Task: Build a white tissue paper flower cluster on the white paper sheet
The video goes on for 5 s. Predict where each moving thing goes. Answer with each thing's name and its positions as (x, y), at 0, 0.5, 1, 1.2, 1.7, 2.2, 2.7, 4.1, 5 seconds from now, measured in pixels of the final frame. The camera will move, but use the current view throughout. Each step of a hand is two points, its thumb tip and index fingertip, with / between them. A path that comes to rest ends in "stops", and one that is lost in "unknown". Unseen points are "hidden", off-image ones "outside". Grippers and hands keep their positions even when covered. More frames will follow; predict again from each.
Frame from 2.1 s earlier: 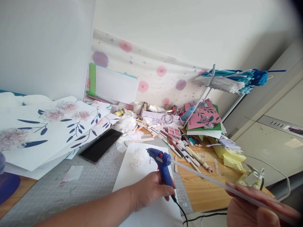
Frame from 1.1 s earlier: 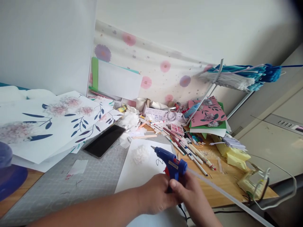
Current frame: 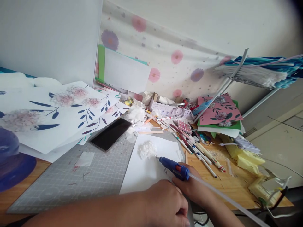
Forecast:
blue hot glue gun: hidden (175, 170) (174, 169) (173, 169) (173, 170) (173, 169) (176, 170) (178, 162) (176, 164)
long translucent glue stick: hidden (226, 197) (222, 198) (220, 198) (221, 198) (220, 197) (222, 195) (231, 180) (229, 185)
left hand: outside/(183, 224) outside/(182, 223) outside/(182, 226) outside/(181, 224) outside/(181, 224) outside/(180, 224) (177, 226)/(176, 226) outside/(180, 226) outside/(179, 226)

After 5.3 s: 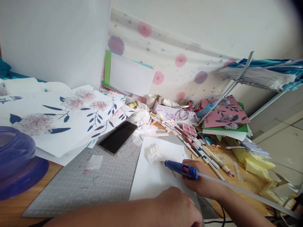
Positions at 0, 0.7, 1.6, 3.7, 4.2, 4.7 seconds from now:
blue hot glue gun: (185, 168) (187, 169) (183, 161) (240, 165) (232, 169) (238, 173)
long translucent glue stick: (244, 191) (247, 190) (244, 177) (274, 179) (218, 179) (230, 183)

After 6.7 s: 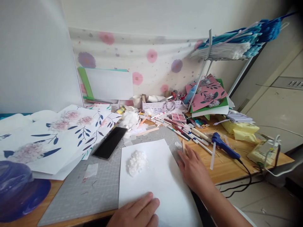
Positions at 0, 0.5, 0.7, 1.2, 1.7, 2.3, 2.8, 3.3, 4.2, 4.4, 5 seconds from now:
wooden craft stick: (184, 146) (181, 142) (163, 142) (154, 138) (159, 133) (162, 131) (161, 134) (162, 133) (158, 138) (158, 137) (156, 140)
left hand: (154, 220)/(155, 216) (152, 218)/(146, 220) unknown
right hand: (182, 159)/(180, 153) (188, 148)/(181, 143) (172, 146)/(164, 145) (154, 140)/(152, 135) (155, 133)/(158, 133) (161, 127)/(161, 132) (161, 127)/(160, 133) (162, 127)/(161, 133) (156, 132)/(157, 138) (157, 131)/(158, 137) (154, 135)/(156, 141)

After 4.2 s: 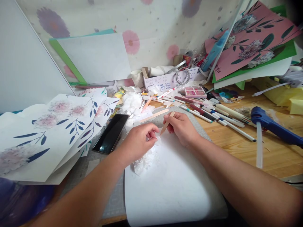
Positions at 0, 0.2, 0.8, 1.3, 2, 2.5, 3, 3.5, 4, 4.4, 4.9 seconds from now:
wooden craft stick: (167, 124) (167, 124) (165, 127) (166, 124) (164, 128) (161, 131) (160, 134) (163, 134) (162, 132) (168, 134) (161, 134)
small white tissue piece: (157, 137) (156, 138) (157, 138) (159, 134) (156, 143) (156, 145) (156, 147) (156, 148) hidden hidden hidden
left hand: (153, 139)/(158, 135) (153, 137)/(158, 135) (156, 140)/(158, 139) (154, 136)/(156, 138) (154, 141)/(156, 145) (154, 144)/(155, 148) (153, 145)/(153, 150) (151, 145)/(153, 148) (125, 130)/(128, 130) (130, 138)/(130, 137) (129, 132)/(129, 137)
right hand: (164, 117)/(166, 124) (165, 116)/(167, 124) (161, 121)/(164, 129) (162, 118)/(165, 126) (157, 124)/(161, 130) (154, 129)/(160, 135) (153, 135)/(160, 140) (157, 130)/(161, 135) (156, 127)/(160, 134) (161, 129)/(164, 135) (156, 131)/(160, 136)

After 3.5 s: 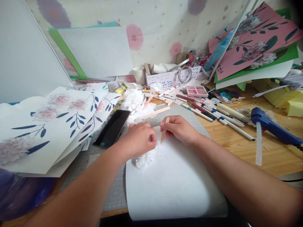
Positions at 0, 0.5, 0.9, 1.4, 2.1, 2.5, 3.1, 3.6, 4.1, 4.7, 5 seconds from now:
small white tissue piece: hidden hidden (136, 129) (135, 128) (158, 140) (160, 135) (159, 147) (158, 146) (158, 145) hidden hidden
left hand: (152, 141)/(154, 144) (126, 125)/(129, 126) (131, 134)/(131, 133) (130, 128)/(130, 133) (155, 138)/(154, 142) (158, 131)/(157, 137) (156, 142)/(156, 148) (154, 142)/(155, 147) (154, 142)/(154, 147) (148, 132)/(148, 135) (125, 119)/(127, 120)
right hand: (159, 126)/(163, 131) (158, 123)/(162, 130) (163, 125)/(166, 131) (158, 127)/(162, 132) (156, 128)/(163, 133) (157, 127)/(165, 133) (161, 127)/(166, 132) (158, 135)/(164, 137) (158, 134)/(165, 137) (159, 131)/(163, 134) (160, 130)/(163, 134)

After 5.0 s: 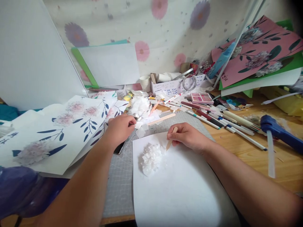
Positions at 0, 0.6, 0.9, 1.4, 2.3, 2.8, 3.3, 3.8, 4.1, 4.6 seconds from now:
small white tissue piece: (141, 132) (142, 133) (161, 138) (169, 151) (167, 154) (165, 152) (165, 151) hidden hidden hidden
small white tissue piece: hidden hidden hidden hidden hidden hidden hidden (144, 127) (146, 128) (164, 145)
left hand: (133, 125)/(135, 126) (139, 130)/(139, 134) (157, 135)/(158, 138) (168, 147)/(171, 151) (165, 151)/(164, 157) (163, 151)/(163, 156) (163, 146)/(162, 148) (139, 127)/(139, 127) (144, 131)/(145, 132) (160, 142)/(162, 146)

